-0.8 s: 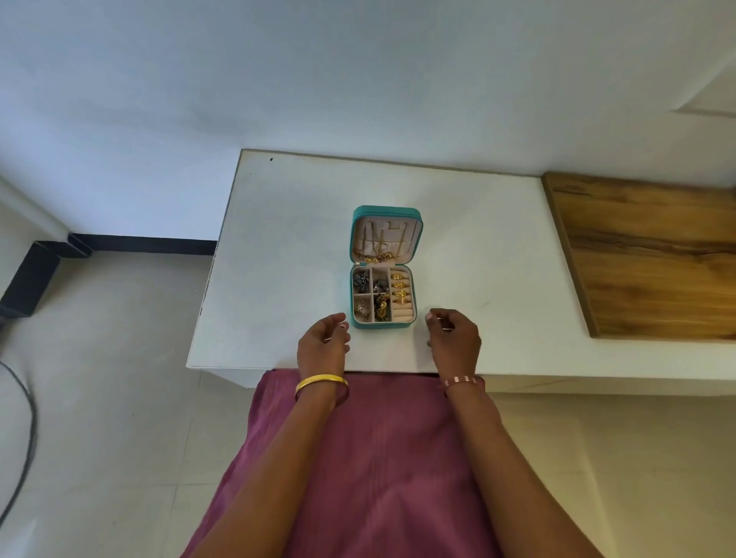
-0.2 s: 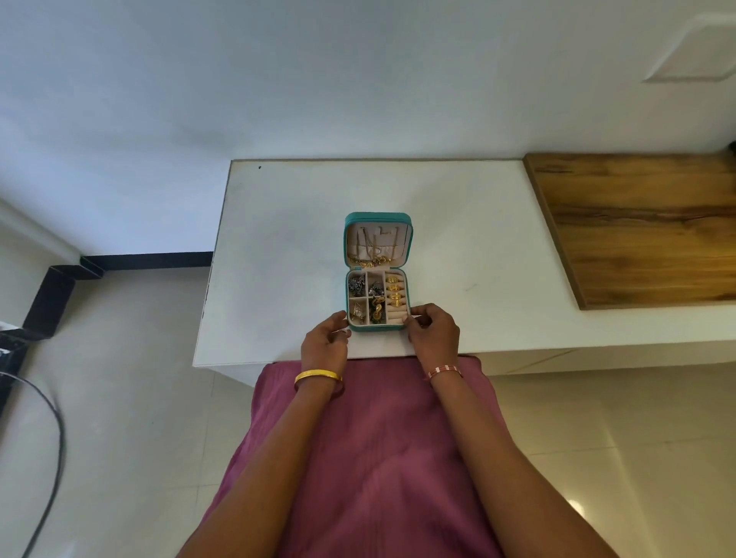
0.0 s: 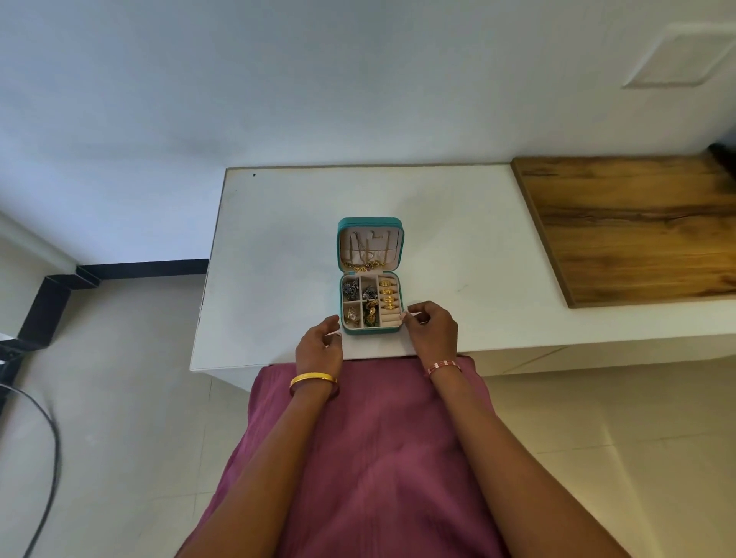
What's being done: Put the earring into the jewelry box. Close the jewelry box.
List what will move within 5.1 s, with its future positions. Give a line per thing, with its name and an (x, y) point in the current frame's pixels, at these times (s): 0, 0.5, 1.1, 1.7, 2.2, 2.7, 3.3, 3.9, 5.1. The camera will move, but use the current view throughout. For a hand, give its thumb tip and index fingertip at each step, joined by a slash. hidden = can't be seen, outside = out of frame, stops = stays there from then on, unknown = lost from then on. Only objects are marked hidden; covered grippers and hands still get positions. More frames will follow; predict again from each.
teal jewelry box: (370, 283) (371, 282) (372, 283) (371, 297) (371, 302) stops
left hand: (336, 338)/(338, 318) (345, 324)/(340, 311) (344, 323)/(341, 310) (341, 328)/(337, 314) (327, 321)/(332, 303) (325, 290)/(349, 272) (331, 283)/(344, 276) (325, 285)/(336, 277) (370, 351)/(367, 342)
right hand: (405, 312)/(409, 308) (399, 230)/(399, 220) (400, 230)/(399, 227) (405, 309)/(398, 283) (383, 307)/(397, 304) (379, 308)/(398, 302) (381, 306)/(399, 274) (382, 306)/(400, 274) (380, 328)/(387, 348)

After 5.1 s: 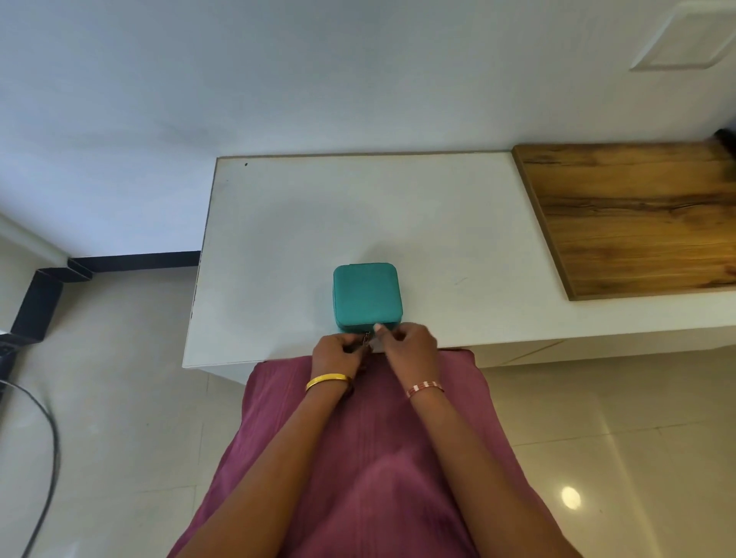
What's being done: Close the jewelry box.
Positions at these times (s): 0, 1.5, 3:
teal jewelry box: (367, 297) (365, 293) (275, 207)
left hand: (366, 346)/(363, 337) (349, 319)/(337, 287) (254, 223)/(243, 213)
right hand: (377, 324)/(383, 344) (390, 248)/(385, 250) (287, 208)/(301, 206)

